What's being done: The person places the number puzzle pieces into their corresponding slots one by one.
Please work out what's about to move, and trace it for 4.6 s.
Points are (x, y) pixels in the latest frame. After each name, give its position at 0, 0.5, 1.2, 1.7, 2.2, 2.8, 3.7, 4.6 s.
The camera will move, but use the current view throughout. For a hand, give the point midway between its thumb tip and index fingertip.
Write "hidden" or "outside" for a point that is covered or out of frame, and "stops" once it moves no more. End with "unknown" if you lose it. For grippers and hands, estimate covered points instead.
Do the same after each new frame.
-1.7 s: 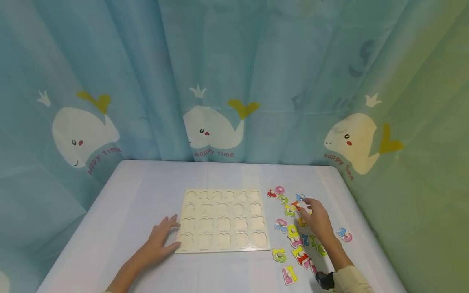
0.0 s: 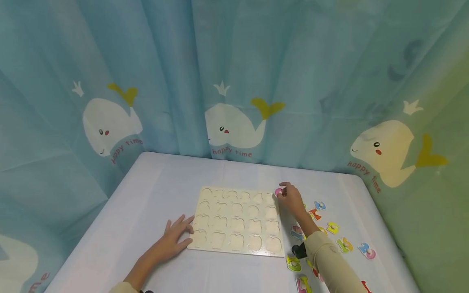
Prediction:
pink number 0 puzzle piece: (279, 192) (257, 194) (253, 195) (232, 199) (215, 195) (205, 193) stops
right hand: (280, 190) (257, 191) (253, 193) (232, 196) (215, 191) (206, 190) (206, 190) (257, 186)

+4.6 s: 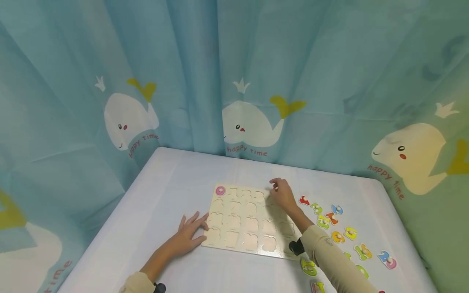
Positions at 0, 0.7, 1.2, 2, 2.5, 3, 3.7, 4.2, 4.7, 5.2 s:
orange number 1 puzzle piece: (332, 218) hidden hidden (296, 200) (258, 196) (238, 193) (233, 192) stops
right hand: (272, 186) (328, 211) (336, 214) (294, 197) (255, 196) (236, 193) (231, 189) (255, 187) (302, 194) (339, 205)

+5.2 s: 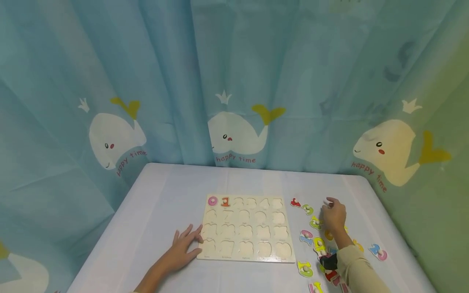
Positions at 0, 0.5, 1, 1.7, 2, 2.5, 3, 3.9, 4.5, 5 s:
blue number 2 puzzle piece: (328, 207) (331, 207) (312, 202) (287, 199) (274, 200) (264, 201) (257, 201) (242, 202) stops
left hand: (202, 248) (202, 248) (202, 248) (202, 248) (201, 247) (201, 243) (201, 239) stops
right hand: (328, 204) (337, 207) (317, 199) (288, 196) (275, 197) (264, 197) (257, 196) (241, 198) stops

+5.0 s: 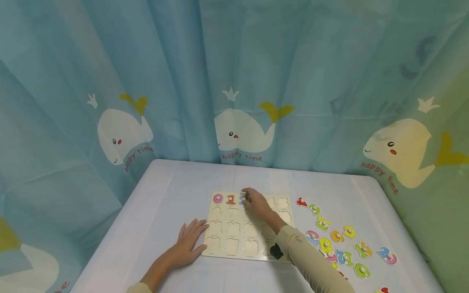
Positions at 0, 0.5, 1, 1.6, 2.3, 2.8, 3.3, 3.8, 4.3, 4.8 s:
green number 3 puzzle piece: (314, 209) (314, 209) (314, 209) (314, 209) (315, 207) (305, 203) (283, 201) (269, 201) (262, 200) (256, 199)
right hand: (243, 196) (266, 192) (304, 192) (318, 196) (314, 204) (307, 200) (284, 198) (268, 200) (262, 198) (255, 198)

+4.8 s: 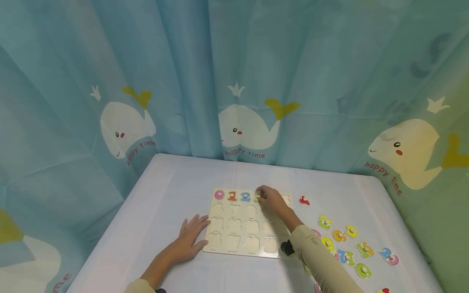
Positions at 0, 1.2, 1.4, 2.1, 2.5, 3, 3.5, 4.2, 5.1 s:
red number 4 puzzle piece: (304, 200) (304, 200) (304, 200) (305, 199) (302, 197) (284, 199) (275, 198) stops
right hand: (257, 195) (274, 192) (284, 192) (305, 195) (302, 193) (282, 195) (273, 195) (270, 195) (318, 201)

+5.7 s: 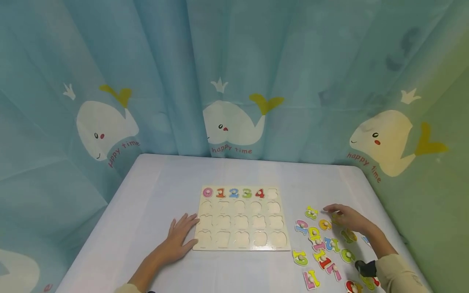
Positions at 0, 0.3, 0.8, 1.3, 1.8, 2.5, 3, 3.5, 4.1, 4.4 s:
yellow number 5 puzzle piece: hidden (336, 219) (330, 212) (320, 203) (310, 201) (289, 197) (278, 196) (274, 194) stops
right hand: (329, 217) (331, 218) (329, 209) (318, 201) (309, 199) (287, 195) (278, 195) (274, 193) (272, 189) (272, 188)

